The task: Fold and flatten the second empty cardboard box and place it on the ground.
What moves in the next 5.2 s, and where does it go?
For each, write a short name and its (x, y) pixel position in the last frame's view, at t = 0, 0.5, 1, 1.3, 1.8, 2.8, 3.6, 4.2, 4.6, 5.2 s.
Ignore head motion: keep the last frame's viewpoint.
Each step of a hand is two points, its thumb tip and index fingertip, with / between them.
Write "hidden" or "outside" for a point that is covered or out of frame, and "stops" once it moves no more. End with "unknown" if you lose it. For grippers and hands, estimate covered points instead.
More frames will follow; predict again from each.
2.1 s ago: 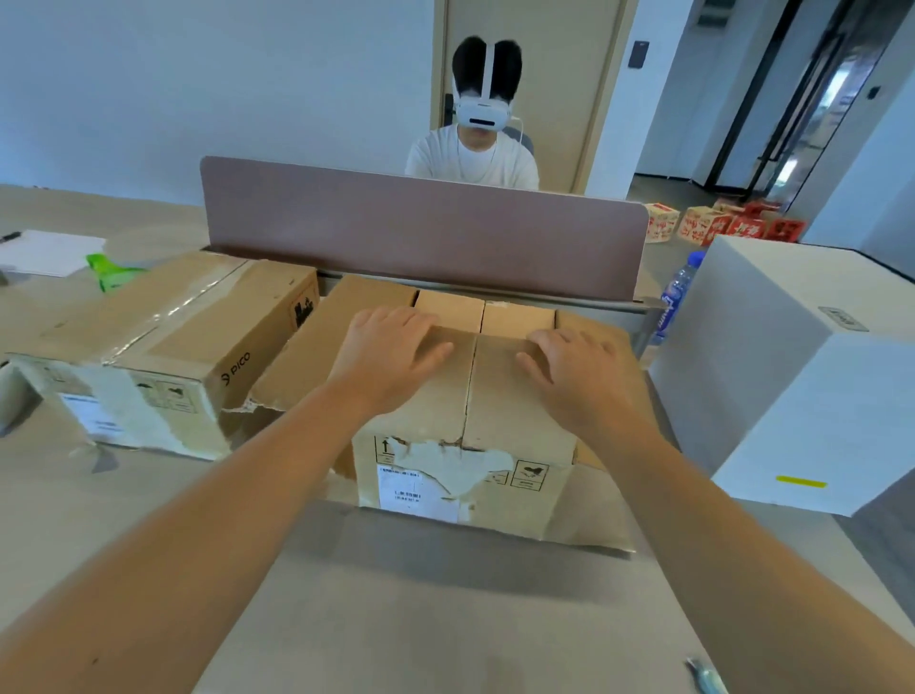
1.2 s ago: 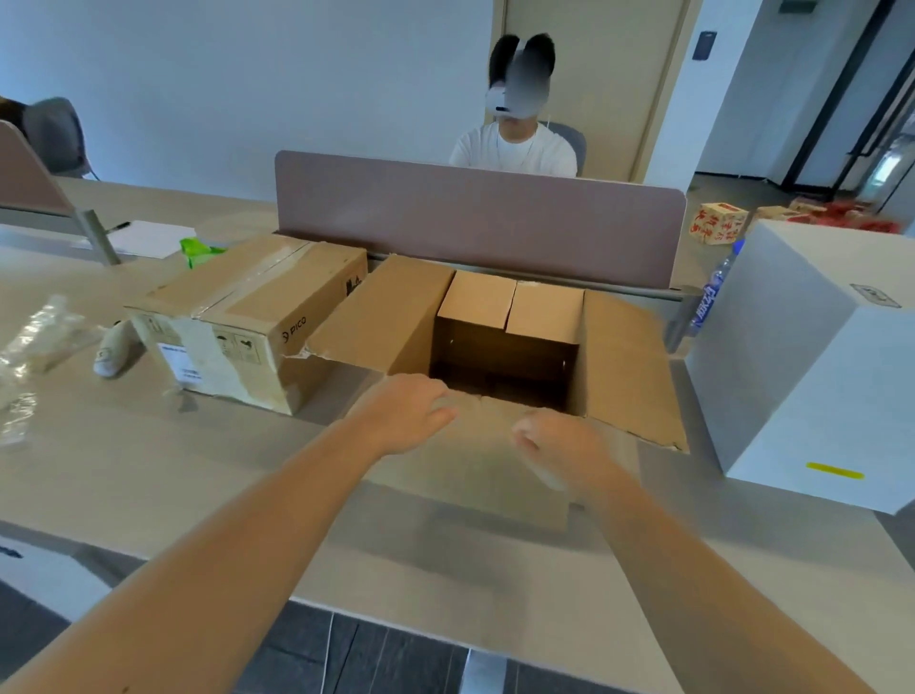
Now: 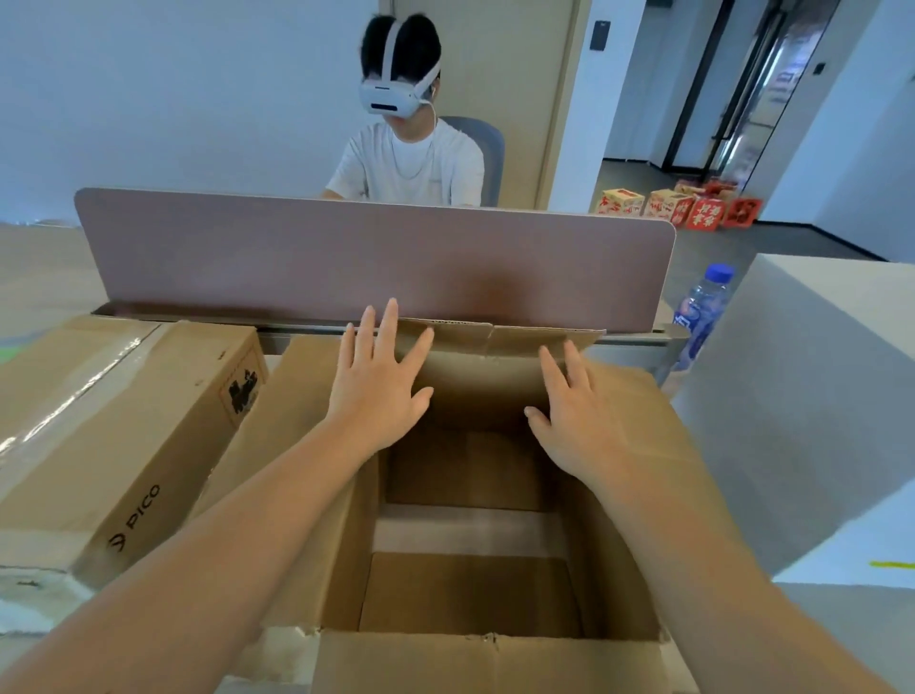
opened, flattenable cardboard box: (469, 501) (475, 471) (457, 523) (452, 526) (456, 544) (475, 627) (476, 621) (509, 613) (571, 537) (592, 371)
left hand: (435, 376)/(430, 313) (436, 367)/(416, 314) (417, 395)/(395, 357) (419, 392)/(397, 355) (448, 432)/(434, 388) outside outside/(223, 680) (349, 624)/(351, 663) (359, 488)/(352, 465) (315, 362)/(357, 384)
right hand: (525, 394)/(542, 334) (533, 374)/(560, 324) (521, 403)/(538, 371) (523, 399)/(539, 368) (527, 434)/(543, 397) outside outside/(649, 689) (690, 653)/outside (838, 492)/(772, 484) (911, 63)/outside

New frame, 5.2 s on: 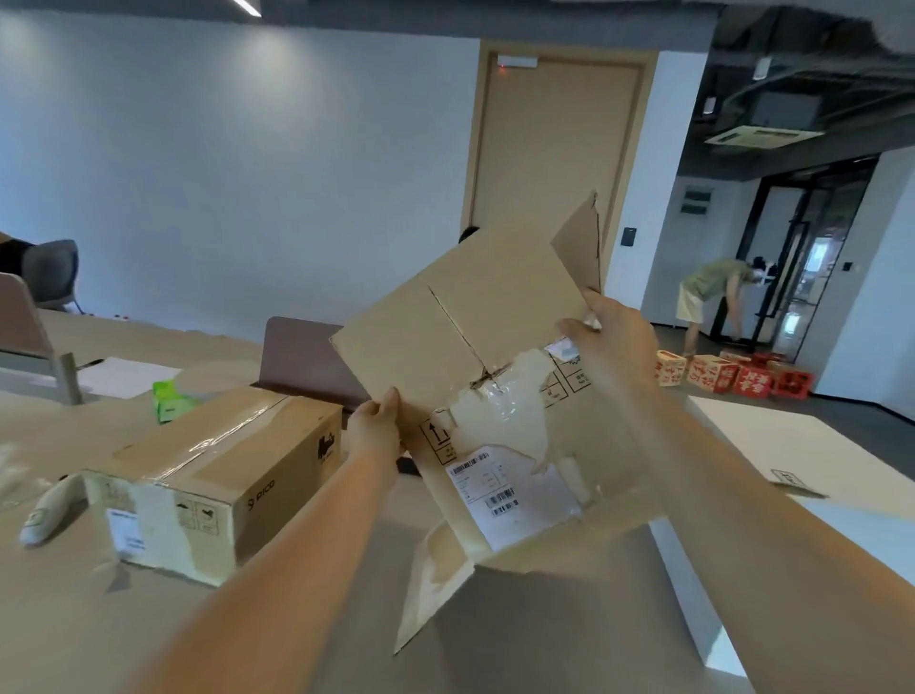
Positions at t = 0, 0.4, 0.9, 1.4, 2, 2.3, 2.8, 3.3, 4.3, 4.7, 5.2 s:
opened, flattenable cardboard box: (508, 415) (491, 384) (443, 421) (418, 494) (386, 577) (301, 646) outside (358, 679) (412, 685) (417, 676) (413, 661)
left hand: (390, 390)/(404, 404) (404, 355)/(376, 356) (312, 305)/(336, 369) (284, 395)/(294, 439) (141, 637)/(150, 609) outside/(74, 686) outside outside/(198, 652) (395, 604)/(383, 551) (403, 606)/(392, 561) (391, 582)/(384, 553)
right hand: (563, 312)/(568, 281) (538, 283)/(546, 238) (455, 344)/(457, 322) (382, 493)/(372, 457) outside/(263, 591) outside/(276, 665) outside outside/(417, 648) (440, 613)/(463, 581) (420, 610)/(440, 569) (443, 574)/(454, 552)

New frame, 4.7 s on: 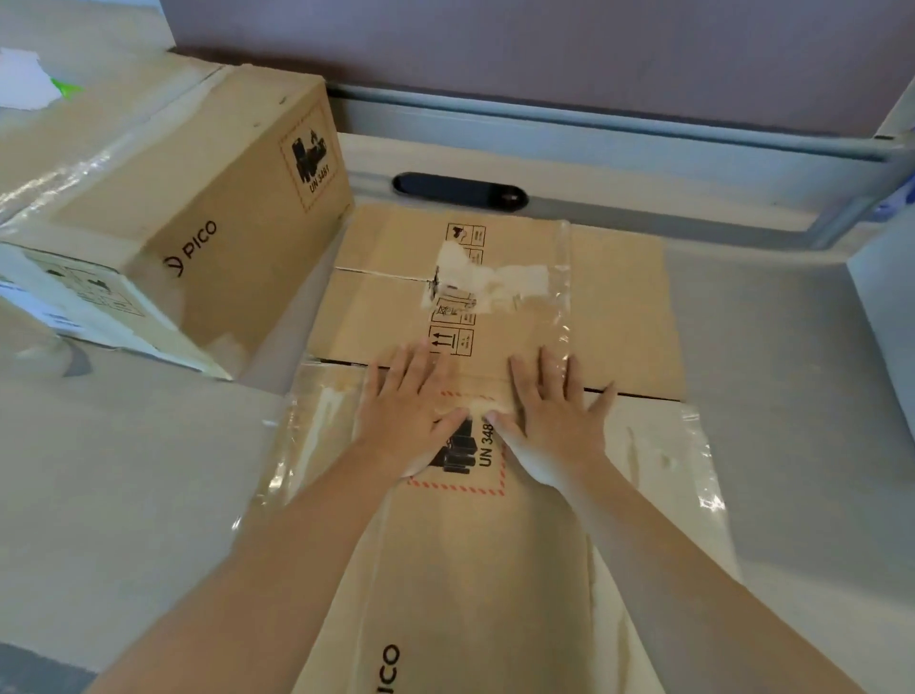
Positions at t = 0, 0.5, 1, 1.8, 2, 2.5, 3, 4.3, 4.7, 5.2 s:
opened, flattenable cardboard box: (486, 458) (478, 438) (484, 446) (470, 458) (467, 467) (459, 457) outside hidden hidden hidden
left hand: (463, 398)/(441, 338) (443, 365)/(429, 325) (391, 350)/(290, 342) (330, 329)/(307, 348) (320, 343)/(304, 352) (232, 308)/(231, 335) outside unknown
right hand: (488, 404)/(514, 347) (521, 357)/(534, 323) (602, 385)/(679, 382) (645, 374)/(667, 411) (671, 391)/(667, 429) (758, 355)/(742, 388) outside unknown

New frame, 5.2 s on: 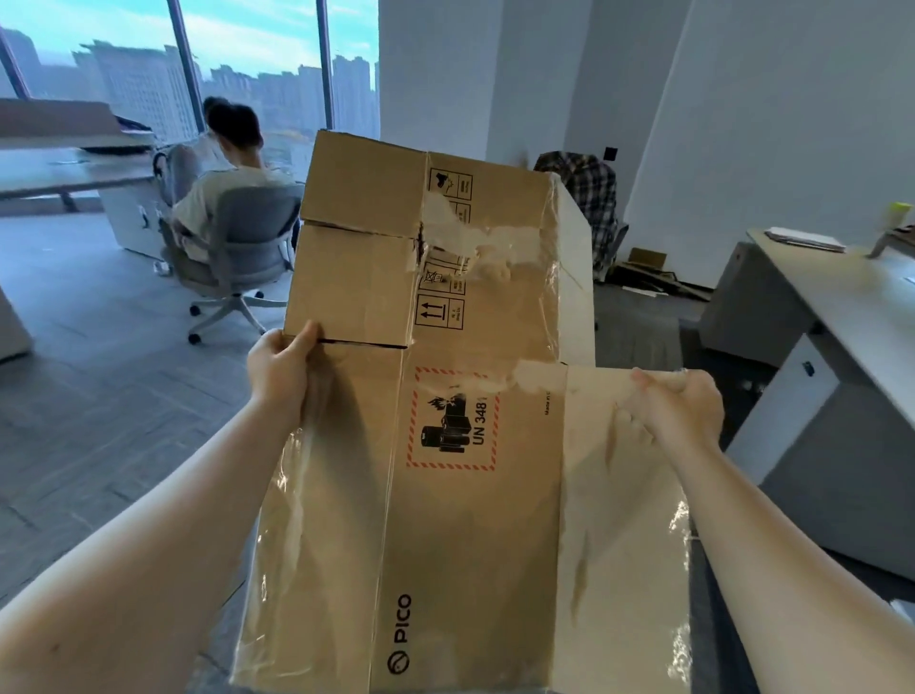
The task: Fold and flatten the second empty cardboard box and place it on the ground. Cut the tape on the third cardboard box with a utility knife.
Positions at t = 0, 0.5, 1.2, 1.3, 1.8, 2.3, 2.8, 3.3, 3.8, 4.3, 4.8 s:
opened, flattenable cardboard box: (457, 422) (397, 275) (394, 225) (393, 226) (391, 236) (414, 276) (410, 344) (395, 364) (393, 366) (397, 353) (397, 353)
left hand: (314, 317)/(311, 341) (323, 224)/(321, 235) (344, 196)/(343, 201) (346, 200)/(345, 206) (365, 215)/(361, 217) (393, 263)/(389, 263) (394, 326)/(392, 328) (376, 345)/(372, 351) (379, 349)/(373, 346) (401, 298)/(402, 299) (442, 231)/(445, 233)
right hand: (636, 368)/(661, 373) (505, 256)/(522, 268) (463, 221)/(469, 230) (458, 223)/(462, 231) (444, 236)/(456, 243) (450, 272)/(454, 281) (445, 344)/(448, 349) (427, 362)/(435, 366) (422, 367)/(435, 365) (423, 303)/(430, 308) (455, 233)/(464, 238)

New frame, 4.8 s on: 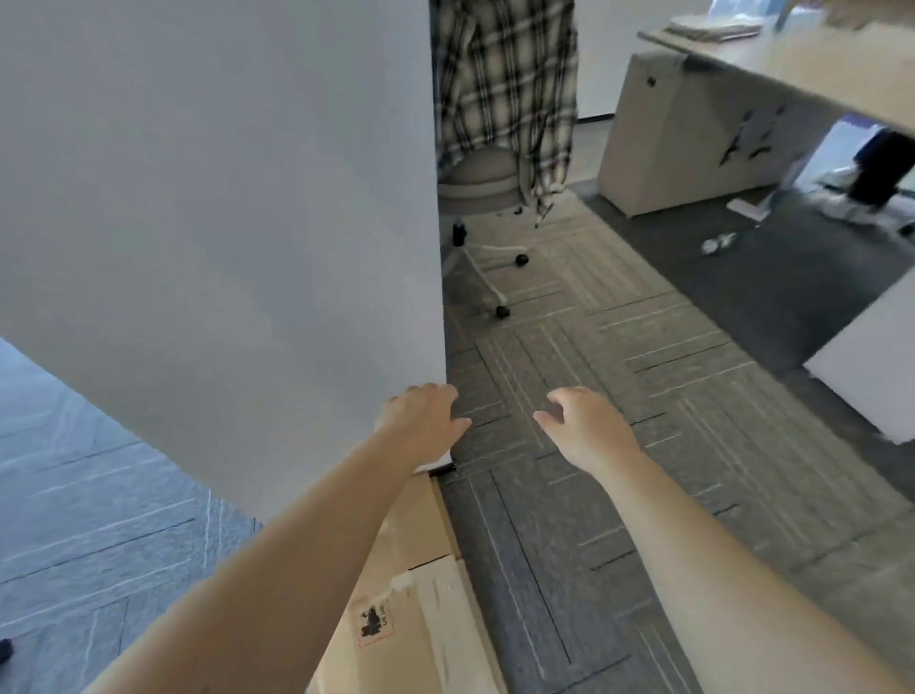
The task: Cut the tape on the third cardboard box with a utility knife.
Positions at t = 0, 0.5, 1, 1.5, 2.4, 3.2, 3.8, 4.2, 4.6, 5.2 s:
left hand: (466, 409)/(451, 392) (850, 514)/(815, 462) unknown
right hand: (534, 403)/(546, 386) outside unknown

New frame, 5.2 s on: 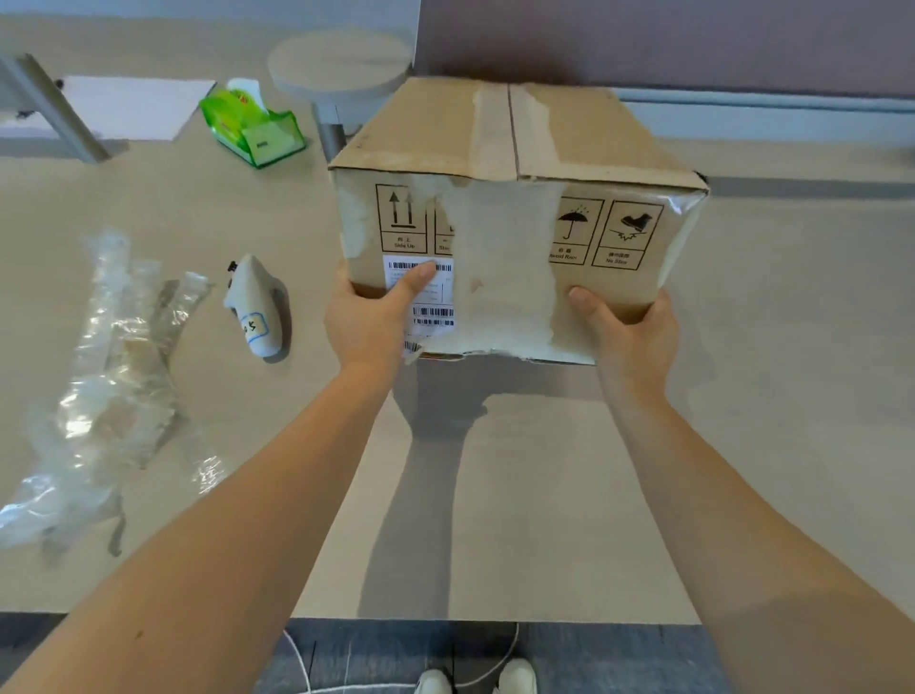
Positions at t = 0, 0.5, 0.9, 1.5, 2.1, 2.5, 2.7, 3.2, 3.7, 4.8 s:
taped cardboard box: (512, 222) (693, 265) outside outside outside outside outside outside outside outside
left hand: (426, 266)/(394, 260) (608, 244)/(548, 272) (899, 306)/(803, 317) outside/(794, 404) (883, 511)/(827, 492) outside outside outside outside outside
right hand: (571, 290)/(611, 270) (808, 296)/(845, 290) outside outside outside outside outside outside outside outside

